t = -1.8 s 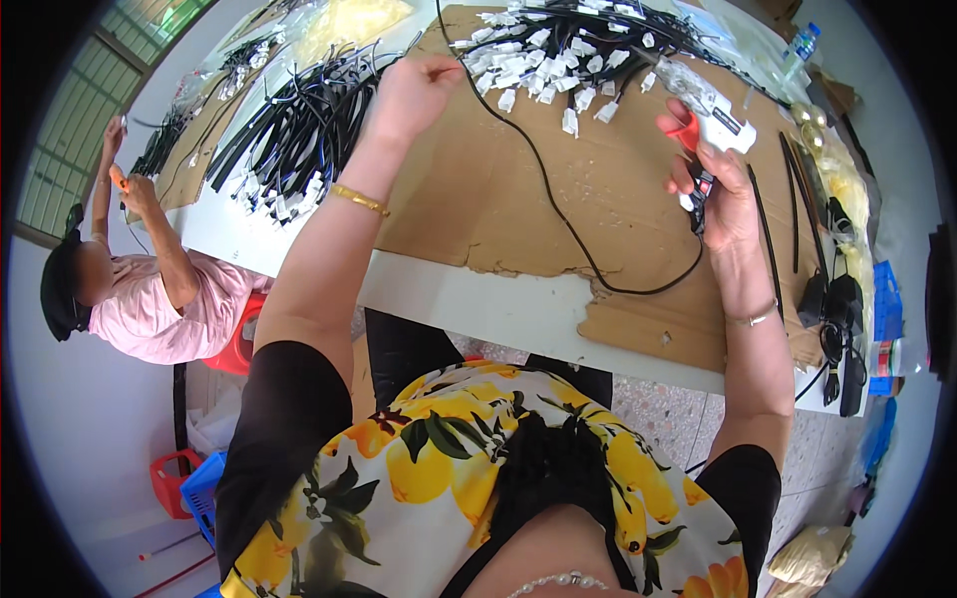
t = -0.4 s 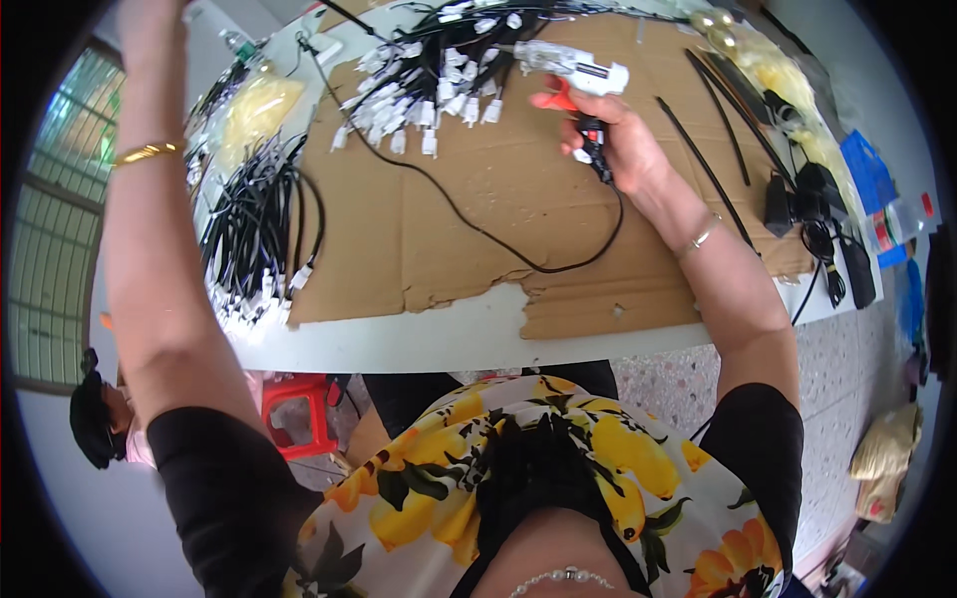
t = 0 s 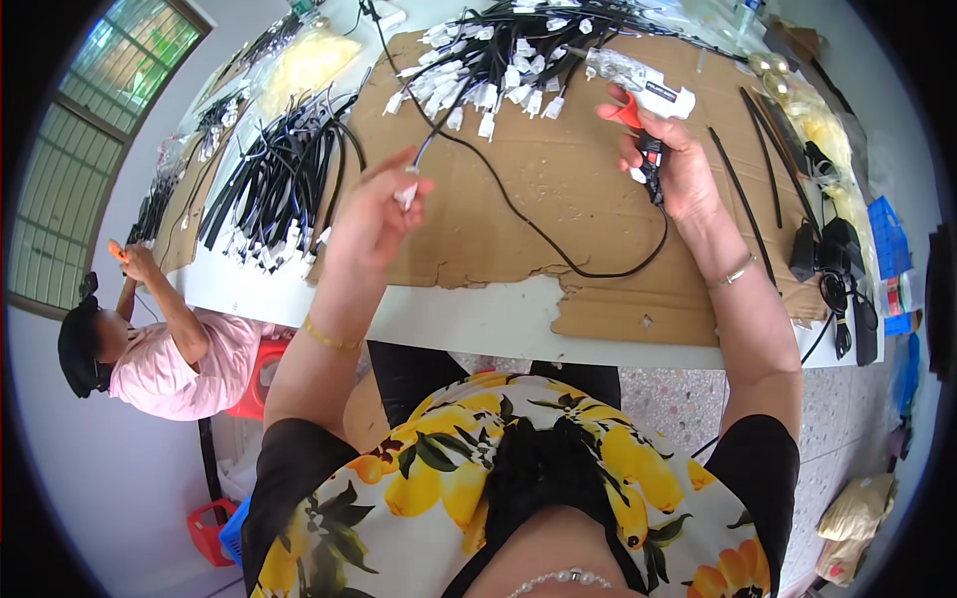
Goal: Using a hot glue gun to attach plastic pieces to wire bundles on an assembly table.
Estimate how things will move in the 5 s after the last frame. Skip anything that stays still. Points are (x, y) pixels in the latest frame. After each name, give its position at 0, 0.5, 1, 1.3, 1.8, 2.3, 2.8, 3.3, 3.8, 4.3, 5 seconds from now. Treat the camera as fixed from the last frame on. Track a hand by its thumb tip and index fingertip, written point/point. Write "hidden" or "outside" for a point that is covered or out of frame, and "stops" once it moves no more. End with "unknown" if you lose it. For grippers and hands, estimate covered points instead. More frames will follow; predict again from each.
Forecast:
white hot glue gun: (643, 93) (637, 94) (619, 109) (600, 122) (588, 136) stops
black cable with white connector: (456, 99) (330, 32) (500, 50) (526, 65) (511, 66) (512, 62) (504, 60) (501, 60) (500, 60) (499, 61) (482, 69)
left hand: (393, 166)/(405, 155) (360, 85)/(371, 53) (488, 140)/(494, 123) (494, 144)/(499, 133) (488, 138)/(493, 127) (491, 140)/(492, 131) (489, 144)/(485, 132) (492, 146)/(485, 133) (491, 144)/(484, 131) (492, 145)/(485, 129) (496, 147)/(476, 136)
right hand: (646, 108)/(612, 91) (642, 118)/(604, 96) (631, 139)/(585, 121) (602, 154)/(578, 141) (584, 173)/(571, 151) (580, 176)/(569, 150) (581, 179)/(577, 167) (580, 183)/(583, 176) stops

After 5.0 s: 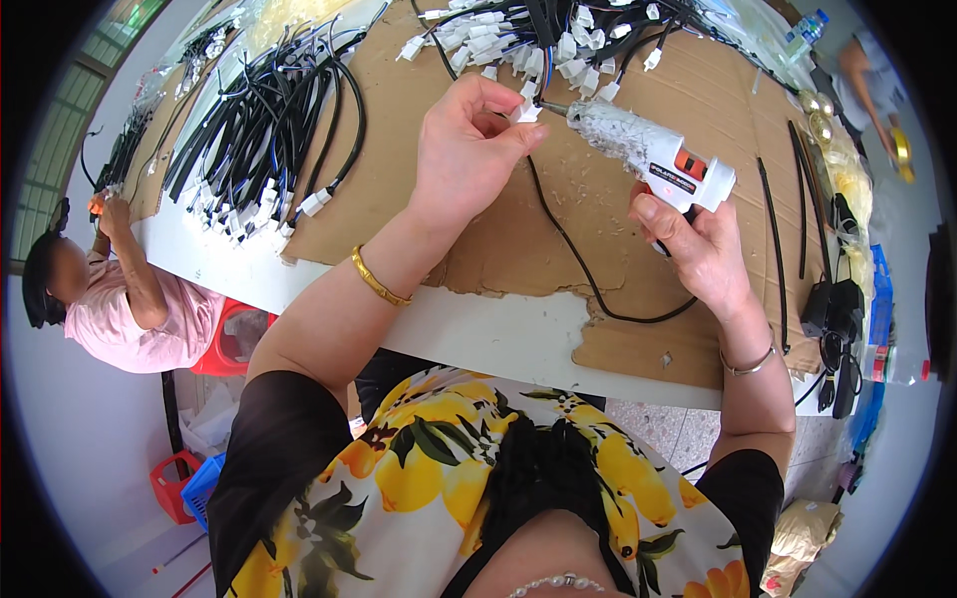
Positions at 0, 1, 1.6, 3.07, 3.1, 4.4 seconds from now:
black cable with white connector: (541, 30) (597, 64) (610, 72) (615, 74) (615, 75) (609, 65)
left hand: (537, 127)/(515, 108) (533, 125)/(512, 109) (531, 129)/(516, 112) (530, 124)/(519, 111) (530, 124)/(518, 112) (525, 107)/(532, 106)
right hand: (642, 201)/(641, 194) (639, 198)/(647, 199) (638, 194)/(644, 193) (640, 197)/(638, 164) stops

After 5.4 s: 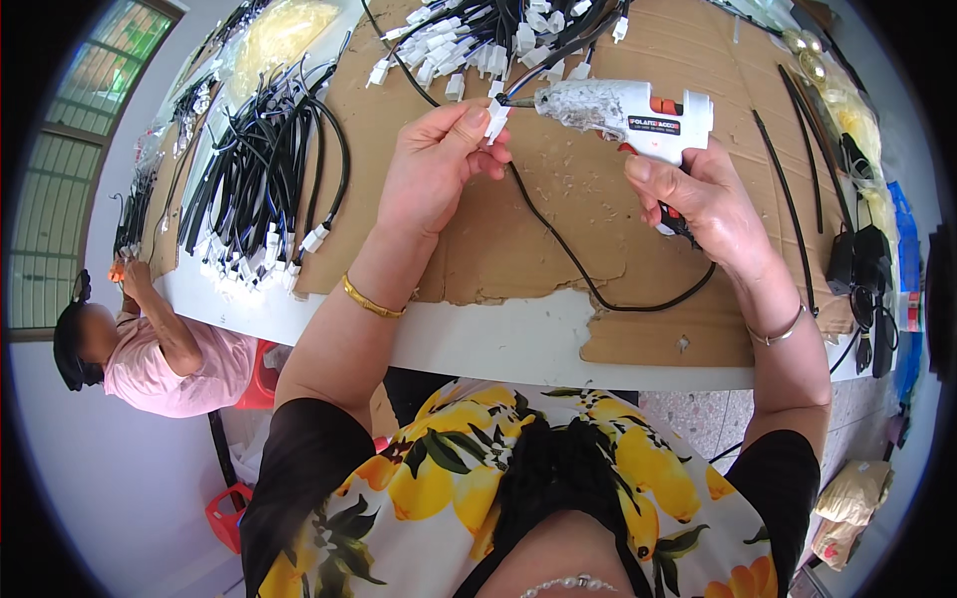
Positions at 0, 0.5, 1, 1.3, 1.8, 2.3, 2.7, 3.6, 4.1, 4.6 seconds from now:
left hand: (479, 110)/(503, 110) (477, 108)/(499, 109) (480, 112)/(500, 109) (482, 111)/(483, 108) (485, 114)/(488, 108) (498, 117)/(488, 108) (494, 117)/(498, 110) (487, 116)/(494, 101) (477, 111)/(498, 104) (474, 115)/(505, 121)
right hand: (630, 161)/(630, 173) (635, 159)/(614, 150) (632, 161)/(628, 172) (630, 161)/(620, 165) (626, 151)/(612, 157) (631, 147)/(608, 143) (628, 145)/(605, 144) (629, 150)/(606, 139) (633, 147)/(609, 140) (633, 148)/(615, 152)

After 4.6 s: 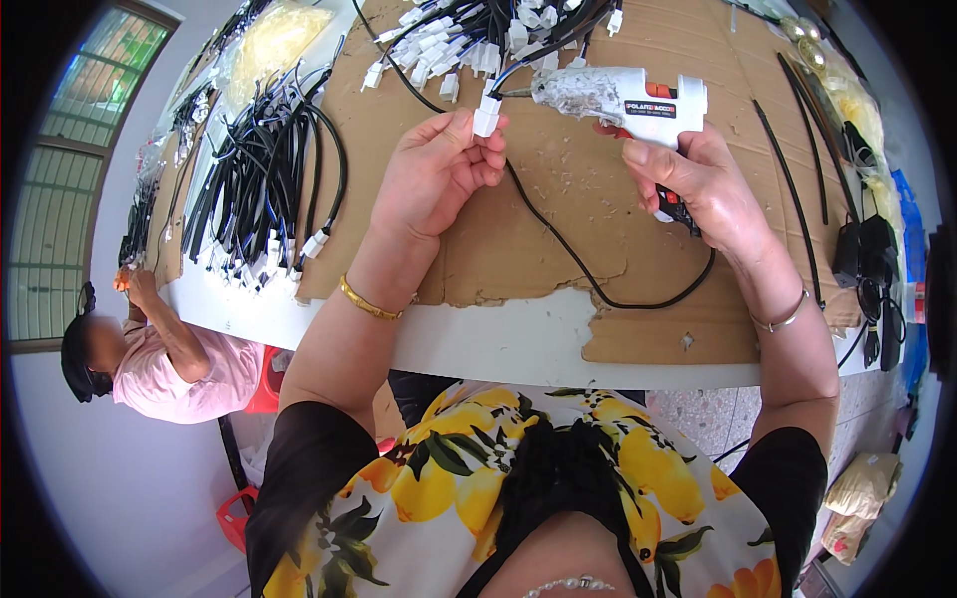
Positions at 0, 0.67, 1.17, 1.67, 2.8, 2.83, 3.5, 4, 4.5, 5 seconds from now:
white hot glue gun: (628, 102) (625, 104) (629, 102) (630, 104) (634, 100) (635, 98) (655, 81) (718, 50) (709, 56) (690, 59)
black cable with white connector: (556, 43) (554, 42) (555, 39) (557, 36) (557, 36) (558, 35) (552, 32) (457, 60) (358, 108) (276, 166)
left hand: (468, 115)/(500, 120) (469, 115)/(500, 132) (474, 118)/(504, 127) (486, 117)/(487, 107) (482, 112)/(472, 103) (482, 111)/(472, 102) (462, 101)/(476, 112) outside unknown
right hand: (630, 142)/(612, 147) (625, 147)/(608, 145) (630, 145)/(607, 140) (634, 145)/(607, 138) (633, 142)/(608, 137) (634, 142)/(608, 137) (655, 127)/(620, 117) (717, 68)/(671, 59) (711, 74)/(669, 63) (697, 77)/(654, 71)

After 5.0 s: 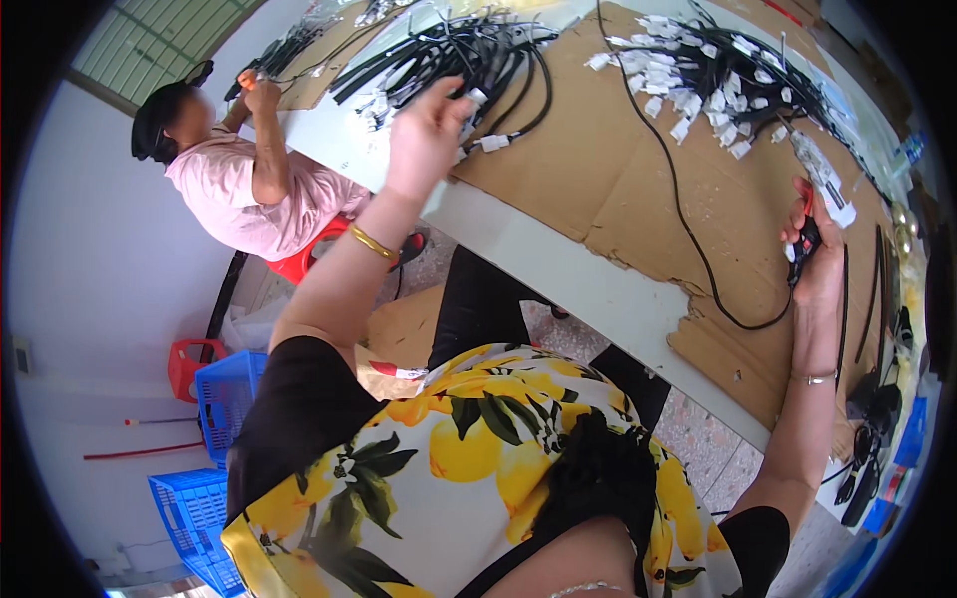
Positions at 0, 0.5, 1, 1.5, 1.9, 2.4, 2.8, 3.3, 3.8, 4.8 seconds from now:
white hot glue gun: (819, 182) (816, 182) (809, 182) (809, 182) (830, 196) (833, 200) (874, 220) (876, 225) (859, 211) (864, 220)
black cable with white connector: (505, 67) (528, 84) stops
bundle of black cables with white connectors: (710, 78) (710, 78) (710, 78) (710, 78) (758, 75) (764, 88) (769, 98) (743, 83) (727, 89) (727, 89)
left hand: (463, 101)/(457, 88) (455, 119)/(452, 116) (662, 42)/(649, 38) (709, 38)/(693, 21) (750, 48)/(747, 38) (772, 83)/(773, 65) (777, 112)/(785, 98) (800, 164)/(803, 152) (789, 76)/(786, 76) outside
right hand: (819, 196)/(793, 179) (816, 194)/(791, 177) (806, 193)/(783, 183) (805, 192)/(783, 183) (822, 199)/(803, 185) (828, 204)/(810, 193) (866, 220)/(853, 201) (869, 220)/(857, 204) (852, 212)/(841, 200) (856, 211)/(848, 200)

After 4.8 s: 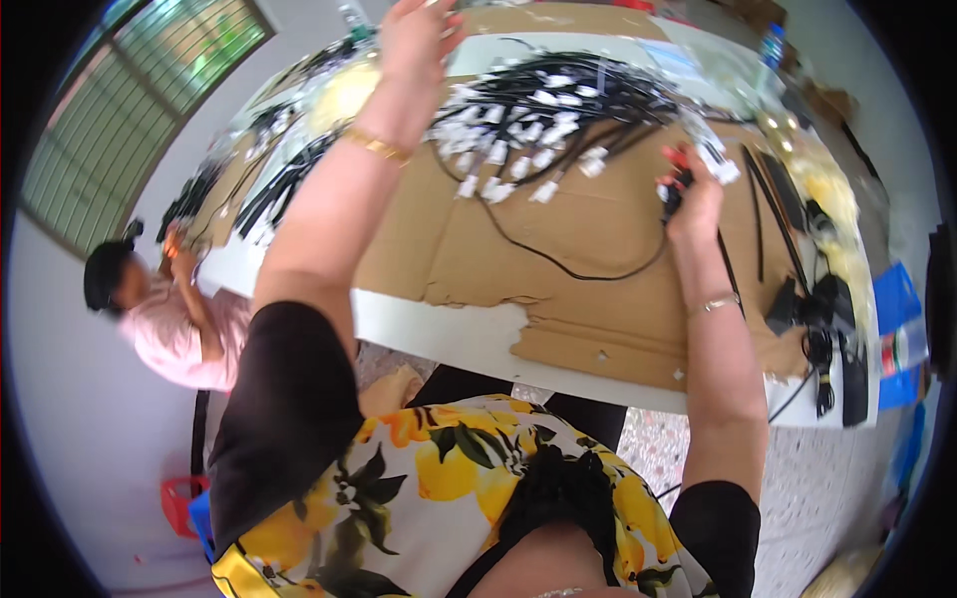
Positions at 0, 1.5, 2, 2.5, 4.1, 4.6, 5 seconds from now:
white hot glue gun: (704, 149) (619, 149) (577, 174) (576, 180) (569, 184) (579, 185) (580, 181)
black cable with white connector: hidden (496, 115) (523, 116) (519, 118) (509, 125) (508, 122) (517, 118)
left hand: outside (495, 174)/(502, 156) (499, 182)/(499, 165) (499, 180)/(497, 165) (503, 187)/(491, 175) (504, 186)/(494, 176) (509, 191)/(505, 176)
right hand: (691, 147)/(680, 143) (615, 170)/(596, 163) (568, 202)/(560, 186) (566, 210)/(562, 195) (561, 217)/(568, 203) (571, 220)/(573, 201) (577, 209)/(577, 202)

